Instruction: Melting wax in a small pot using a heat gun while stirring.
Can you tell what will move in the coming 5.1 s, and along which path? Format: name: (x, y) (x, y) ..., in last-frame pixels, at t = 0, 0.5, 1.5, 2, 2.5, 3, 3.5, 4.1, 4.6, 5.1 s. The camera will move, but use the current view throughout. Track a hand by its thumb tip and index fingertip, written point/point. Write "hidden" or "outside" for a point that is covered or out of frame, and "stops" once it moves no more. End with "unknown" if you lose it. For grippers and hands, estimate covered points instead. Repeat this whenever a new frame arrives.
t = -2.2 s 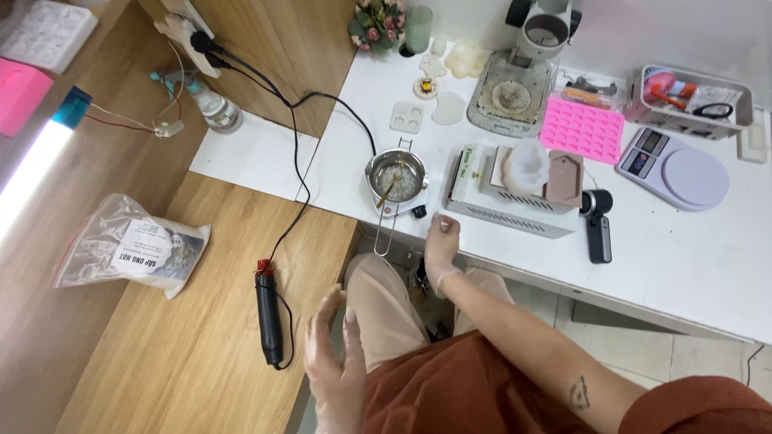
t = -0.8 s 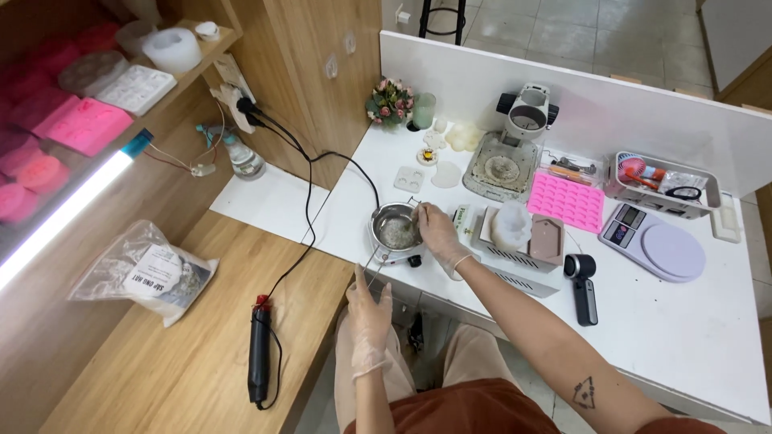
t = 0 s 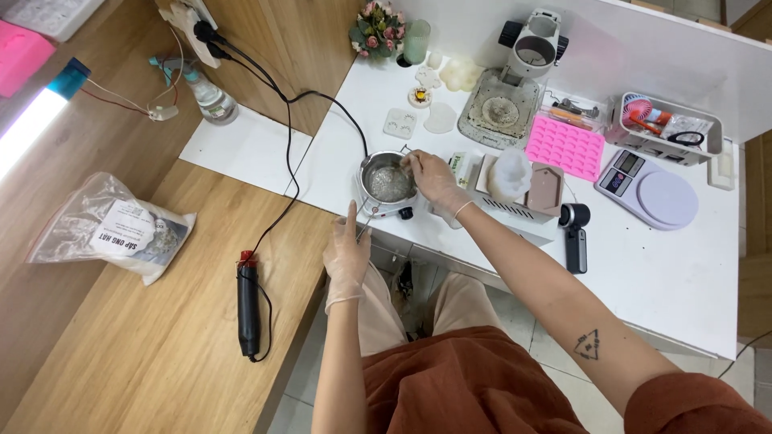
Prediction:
left hand: (367, 235)/(350, 203) (371, 237)/(363, 207) stops

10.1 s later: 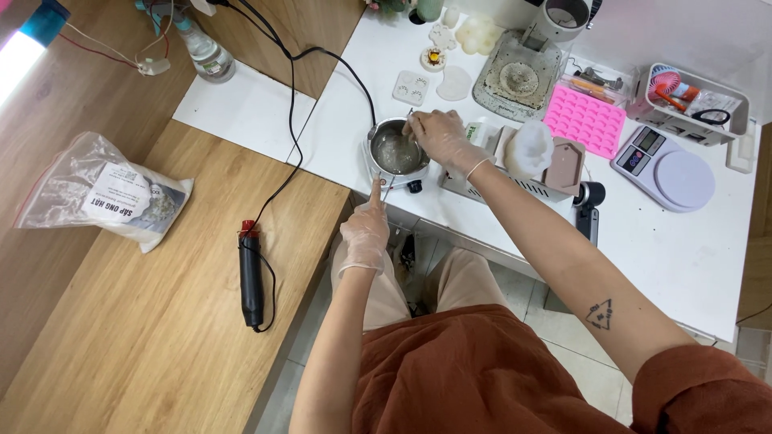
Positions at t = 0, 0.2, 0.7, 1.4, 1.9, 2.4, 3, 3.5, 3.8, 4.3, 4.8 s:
gold stirring spoon: (409, 136) (411, 135) (414, 136) (413, 146) (408, 157) (417, 152) (417, 152) (417, 152) (419, 151) (412, 153) (408, 163)
left hand: (382, 210)/(373, 175) (381, 212)/(373, 175) (383, 213)/(373, 175) (385, 211)/(374, 175) (388, 211)/(374, 173) (389, 209)/(376, 172) (377, 238)/(345, 205) (385, 225)/(353, 204) (383, 180)/(359, 173) (373, 184)/(354, 190) (385, 200)/(392, 206)
right hand: (410, 118)/(411, 140) (410, 118)/(411, 140) (413, 121)/(415, 141) (423, 130)/(417, 142) (423, 159)/(417, 162) (432, 178)/(421, 180) (443, 174)/(429, 175) (454, 166)/(439, 173) (443, 163)/(441, 171) (429, 160)/(434, 183) (436, 162)/(439, 166)

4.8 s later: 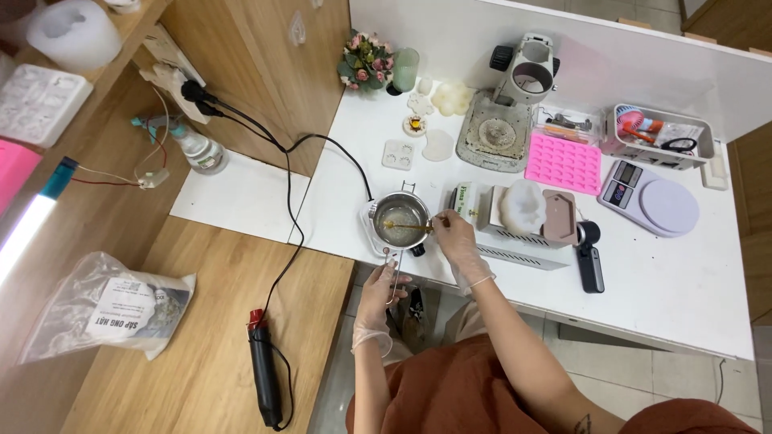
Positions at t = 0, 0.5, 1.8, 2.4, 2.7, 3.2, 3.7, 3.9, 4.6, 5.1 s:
gold stirring spoon: (410, 225) (407, 228) (406, 217) (411, 219) (412, 214) (404, 207) (400, 212) (398, 213) (400, 219) (404, 216)
left hand: (391, 261)/(398, 265) (398, 268)/(403, 279) (397, 270)/(401, 282) (396, 267)/(398, 279) (395, 267)/(397, 278) (395, 269)/(397, 280) stops
right hand: (435, 217)/(438, 218) (429, 217)/(443, 220) (417, 210)/(411, 216) (428, 201)/(422, 213) (427, 203)/(419, 211) (415, 200)/(409, 210) (410, 205)/(408, 214) (410, 204)/(408, 214) (409, 203)/(407, 213) (414, 199)/(412, 210)

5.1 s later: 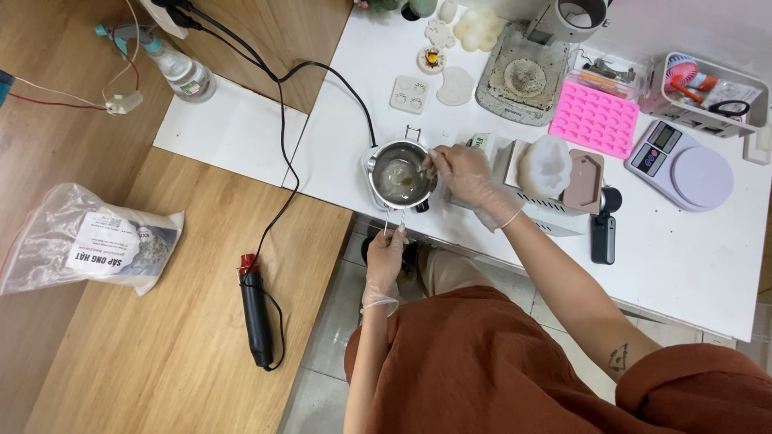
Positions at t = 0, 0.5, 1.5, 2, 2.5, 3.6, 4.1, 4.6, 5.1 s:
right hand: (432, 151)/(429, 164) (431, 153)/(428, 164) (420, 153)/(419, 167) (423, 153)/(423, 166) (423, 148)/(422, 163) (423, 153)/(423, 168) (414, 166)/(420, 172) (429, 148)/(425, 164) (428, 148)/(426, 164)

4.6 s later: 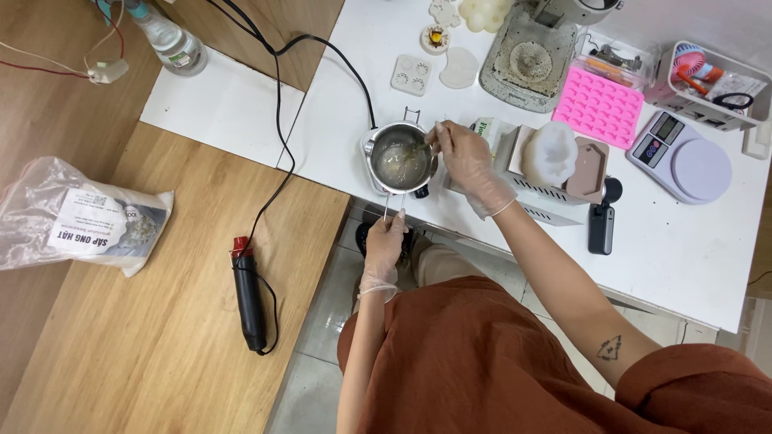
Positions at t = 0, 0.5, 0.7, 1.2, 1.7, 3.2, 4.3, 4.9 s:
left hand: (402, 213)/(404, 229) (404, 213)/(406, 230) (403, 212)/(405, 230) (403, 211)/(406, 228) (402, 213)/(405, 230) (391, 209)/(377, 183) stops
right hand: (433, 129)/(428, 145) (432, 128)/(428, 146) (429, 125)/(427, 141) (421, 124)/(421, 142) (434, 163)/(441, 161) (438, 142)/(450, 145) (431, 137)/(440, 137) (426, 143)/(434, 141)

